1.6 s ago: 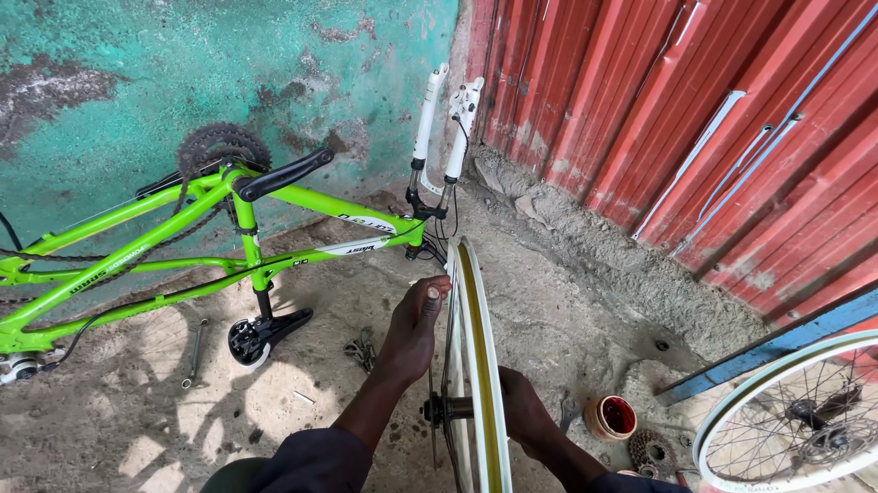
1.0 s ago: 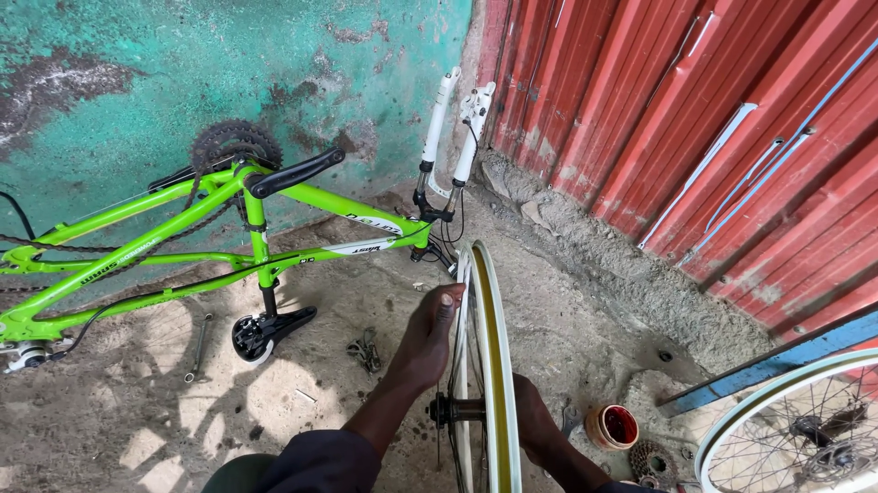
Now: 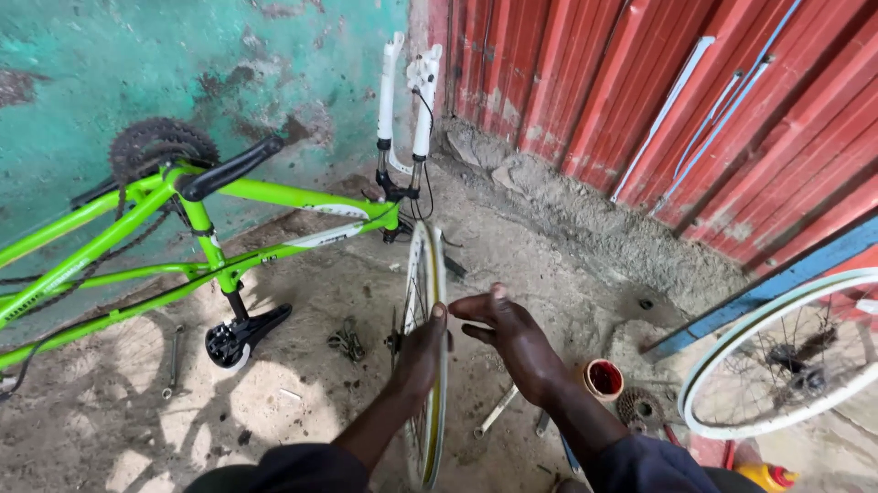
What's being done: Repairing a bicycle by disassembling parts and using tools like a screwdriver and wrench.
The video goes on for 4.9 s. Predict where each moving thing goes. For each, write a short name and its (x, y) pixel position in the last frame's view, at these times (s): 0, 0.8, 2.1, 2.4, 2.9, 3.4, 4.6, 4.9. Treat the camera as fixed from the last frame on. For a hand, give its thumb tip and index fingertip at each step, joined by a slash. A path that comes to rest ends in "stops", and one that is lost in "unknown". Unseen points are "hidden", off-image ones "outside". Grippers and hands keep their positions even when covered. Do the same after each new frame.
white bicycle wheel with disc rotor: (425, 349) (431, 359) (449, 380) stops
left hand: (436, 312)/(450, 355) (428, 329)/(418, 302) (412, 369)/(397, 354) (410, 382)/(395, 368) (417, 401)/(409, 407) (420, 399)/(410, 401) (415, 397)/(418, 410) (419, 394)/(417, 407)
right hand: (506, 285)/(453, 305) (469, 344)/(470, 312) (452, 364)/(467, 350) (455, 355)/(474, 341) (454, 356)/(475, 333) (454, 350)/(476, 322) (455, 353)/(475, 326) (451, 354)/(470, 327)

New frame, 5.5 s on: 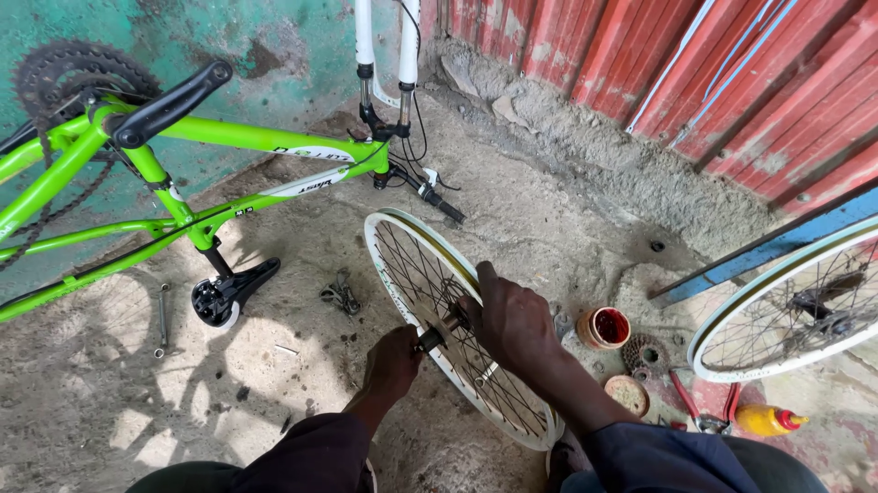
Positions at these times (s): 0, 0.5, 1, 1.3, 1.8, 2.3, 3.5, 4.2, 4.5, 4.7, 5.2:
white bicycle wheel with disc rotor: (461, 326) (479, 309) (435, 212) (400, 171) (421, 193) (427, 229) (328, 256) (409, 272) (481, 270) (565, 253) (528, 256)
left hand: (422, 348)/(416, 347) (425, 274)/(398, 299) (373, 194)/(343, 222) (297, 187)/(305, 216) (279, 198)/(314, 195) (266, 191)/(297, 186) (217, 198)/(269, 206) (304, 206)/(413, 166) (352, 253)/(365, 201) (270, 244)/(267, 241) (393, 204)/(421, 218)
right hand: (462, 304)/(479, 275) (516, 282)/(524, 273) (603, 231)/(656, 179) (480, 288)/(509, 240) (452, 239)/(456, 225) (452, 252)/(453, 235) (544, 423)/(502, 411) (532, 244)/(509, 243) (590, 244)/(556, 255) (624, 226)/(608, 239) (513, 264)/(521, 275)

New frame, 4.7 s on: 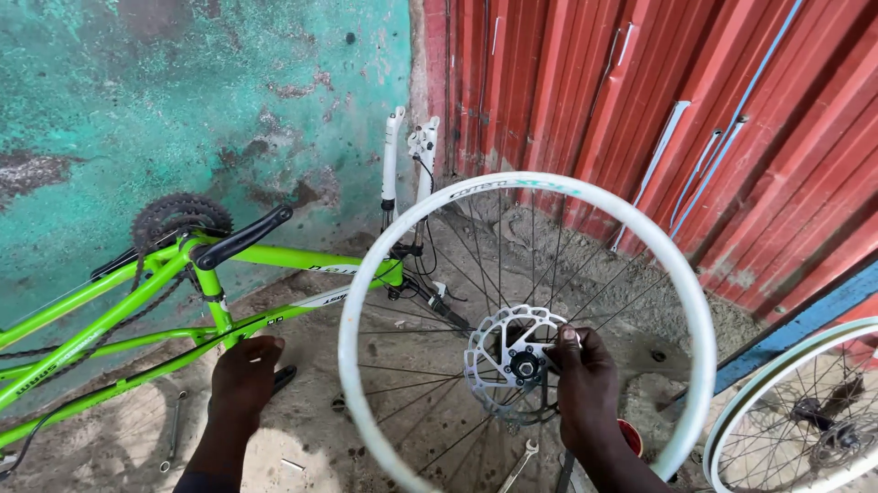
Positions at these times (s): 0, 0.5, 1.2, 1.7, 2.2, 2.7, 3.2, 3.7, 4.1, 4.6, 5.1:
white bicycle wheel with disc rotor: (521, 356) (484, 355) (370, 383) (468, 395) (462, 392) (469, 395) (522, 374) (619, 360) (667, 358) (642, 355) outside
left hand: (287, 348)/(284, 346) (384, 317)/(409, 327) (434, 370)/(400, 362) (451, 361)/(435, 338) (446, 370)/(433, 353) (469, 374)/(469, 373) (517, 352)/(512, 360) (619, 359)/(617, 360) (667, 379)/(667, 376) (608, 345)/(607, 340) (755, 305)/(731, 346)
right hand: (565, 334)/(553, 345) (477, 364)/(487, 375) (429, 404)/(458, 358) (452, 379)/(466, 368) (486, 392)/(489, 372) (512, 420)/(511, 400) (565, 379)/(559, 361) (718, 430)/(706, 423) outside (651, 459)/(642, 450) outside

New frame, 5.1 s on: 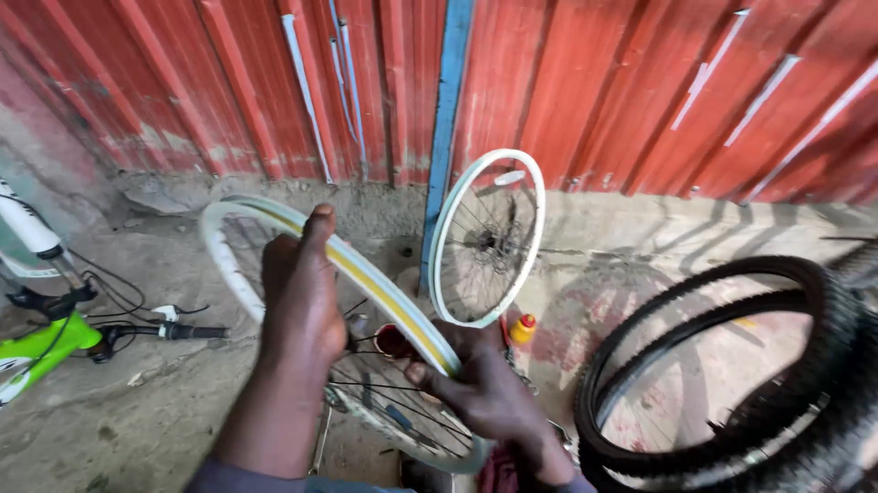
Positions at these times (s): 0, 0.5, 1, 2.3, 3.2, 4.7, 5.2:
white bicycle wheel with disc rotor: (350, 336) (673, 330) (613, 186) (230, 423) stops
green bicycle frame with white fork: (48, 342) (48, 342) (48, 342) (48, 342) (48, 342) outside outside
left hand: (316, 214)/(320, 259) (528, 298)/(520, 283) (518, 236)/(507, 239) (358, 252)/(367, 249) outside outside outside
right hand: (413, 378)/(408, 357) (695, 284)/(677, 309) (640, 168)/(645, 195) (422, 225)/(404, 239) (150, 446)/(140, 474) outside unknown

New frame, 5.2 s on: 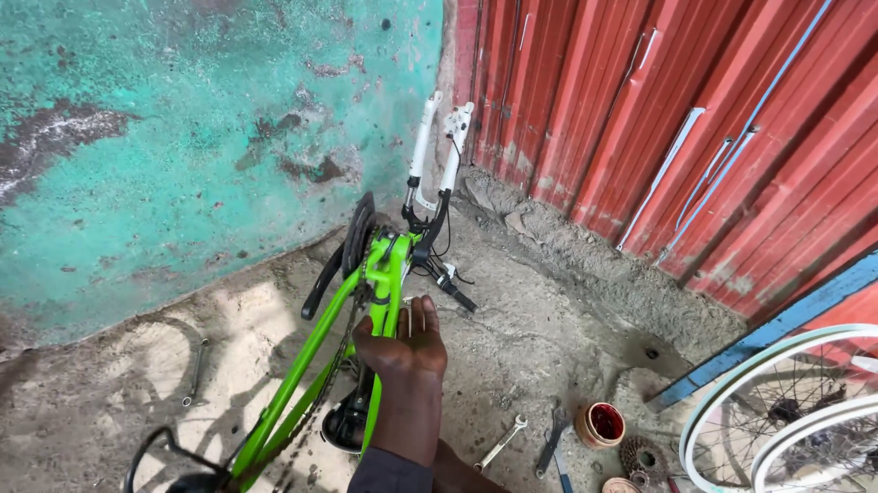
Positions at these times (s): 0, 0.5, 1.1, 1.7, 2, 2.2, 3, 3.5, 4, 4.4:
green bicycle frame with white fork: (384, 281) (399, 294) (339, 272) (340, 270) (334, 282) (336, 288) (371, 317) (375, 307) (397, 289) (440, 290)
left hand: (365, 317)/(387, 316) (426, 326)/(414, 319) (338, 296)/(332, 291) (334, 302)/(319, 290) (312, 314)/(302, 309) (306, 330)/(296, 327) (318, 354)/(306, 342) (304, 337)/(287, 332) (324, 308)/(304, 304) (376, 302)/(359, 301)

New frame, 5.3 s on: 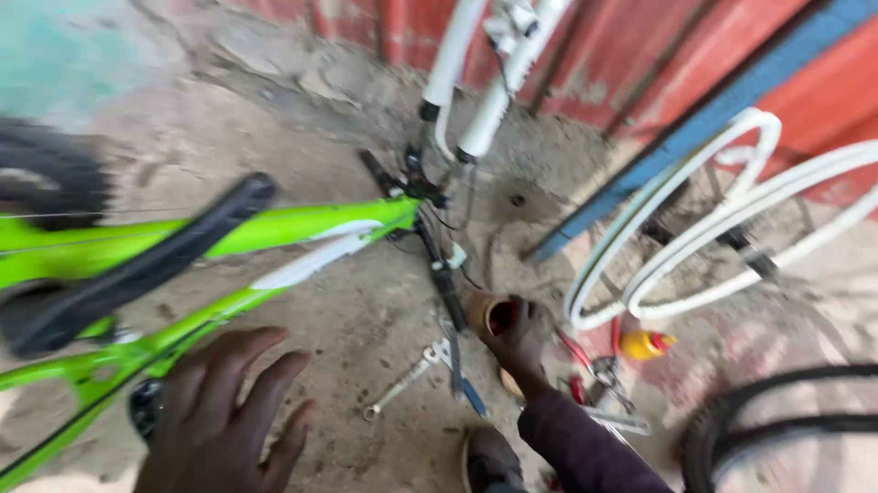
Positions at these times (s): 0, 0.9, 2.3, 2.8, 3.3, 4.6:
green bicycle frame with white fork: (151, 281) (151, 281) (95, 335) (188, 338) (318, 281) (425, 238)
jar of red grease: (491, 316) (681, 394) hidden hidden (682, 401) (682, 401)
dark red rag: hidden (603, 492) (603, 492) (603, 492) (603, 492) outside
left hand: (299, 404)/(288, 357) (409, 400)/(422, 398) outside (165, 442)/(146, 406) (350, 397)/(354, 370) (515, 416)/(514, 412)
right hand: (482, 328)/(511, 299) (655, 373)/(708, 397) (84, 265)/(131, 274) (661, 385)/(620, 371) (585, 426)/(585, 423) outside

